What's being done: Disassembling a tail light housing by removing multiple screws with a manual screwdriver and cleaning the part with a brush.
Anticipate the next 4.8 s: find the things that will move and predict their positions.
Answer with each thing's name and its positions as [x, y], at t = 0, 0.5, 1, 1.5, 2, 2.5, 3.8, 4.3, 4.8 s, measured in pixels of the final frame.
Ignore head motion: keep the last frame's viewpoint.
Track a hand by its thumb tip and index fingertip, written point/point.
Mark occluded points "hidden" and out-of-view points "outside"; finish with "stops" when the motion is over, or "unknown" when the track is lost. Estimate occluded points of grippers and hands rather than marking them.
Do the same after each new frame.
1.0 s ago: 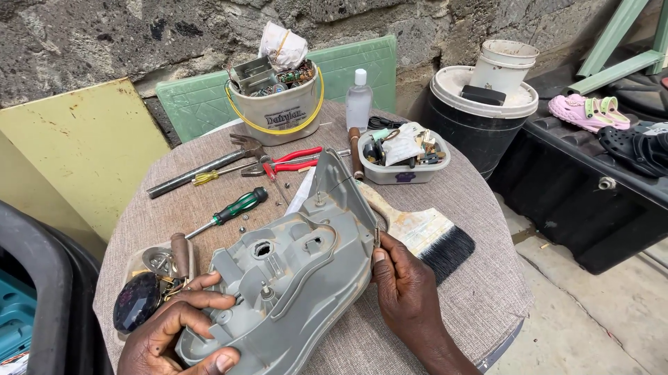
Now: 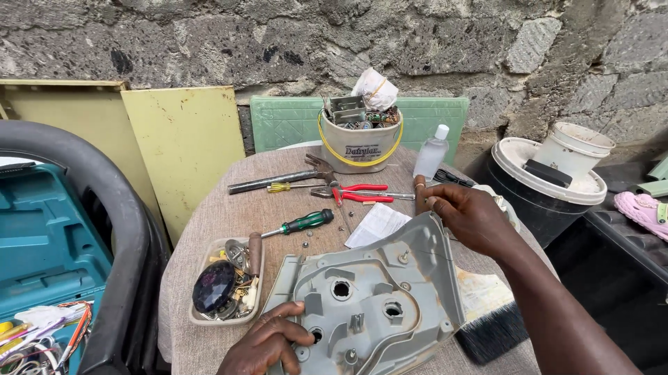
gray tail light housing: [371, 302] [369, 295] [370, 293] [357, 302] [343, 279] [339, 271] [381, 286] [371, 278] [370, 277]
clear-handled screwdriver: [392, 195] [384, 193] [395, 167] [518, 317] [524, 333] [548, 304] [502, 332] [492, 327] [489, 336]
left hand: [294, 373]/[300, 374] [308, 349]/[313, 336] [294, 338]/[310, 335] [330, 331]/[302, 319] [304, 246]/[288, 256] [299, 239]/[284, 248] [349, 343]/[322, 332] [345, 348]/[319, 338] [331, 374]/[326, 343]
right hand: [429, 203]/[422, 199] [388, 202]/[389, 196] [395, 175]/[392, 167] [561, 340]/[528, 310] [565, 360]/[531, 328] [597, 334]/[553, 301] [525, 363]/[509, 330] [523, 350]/[500, 327] [504, 362]/[499, 329]

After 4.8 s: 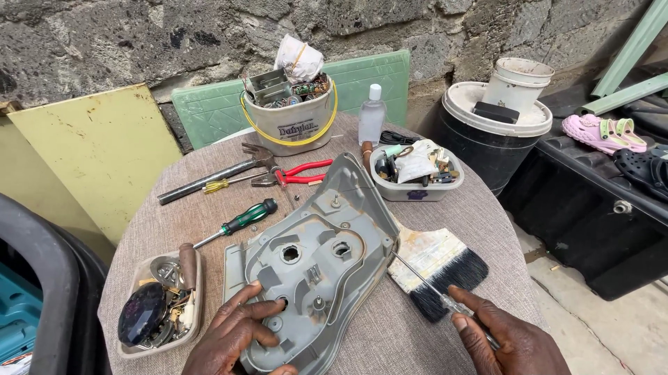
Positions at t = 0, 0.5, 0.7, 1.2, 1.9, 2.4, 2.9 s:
gray tail light housing: [313, 266] [325, 272] stops
left hand: outside/[278, 343] [350, 191]/[363, 165] [349, 192]/[368, 167] [343, 182]/[355, 174] [337, 195]/[369, 191] [352, 199]/[368, 194] [366, 203]/[364, 198]
right hand: [457, 320]/[452, 288] [454, 315]/[446, 284] [454, 316]/[443, 286] [453, 322]/[438, 286] [459, 323]/[438, 289] [450, 339]/[443, 297] [470, 331]/[449, 301]

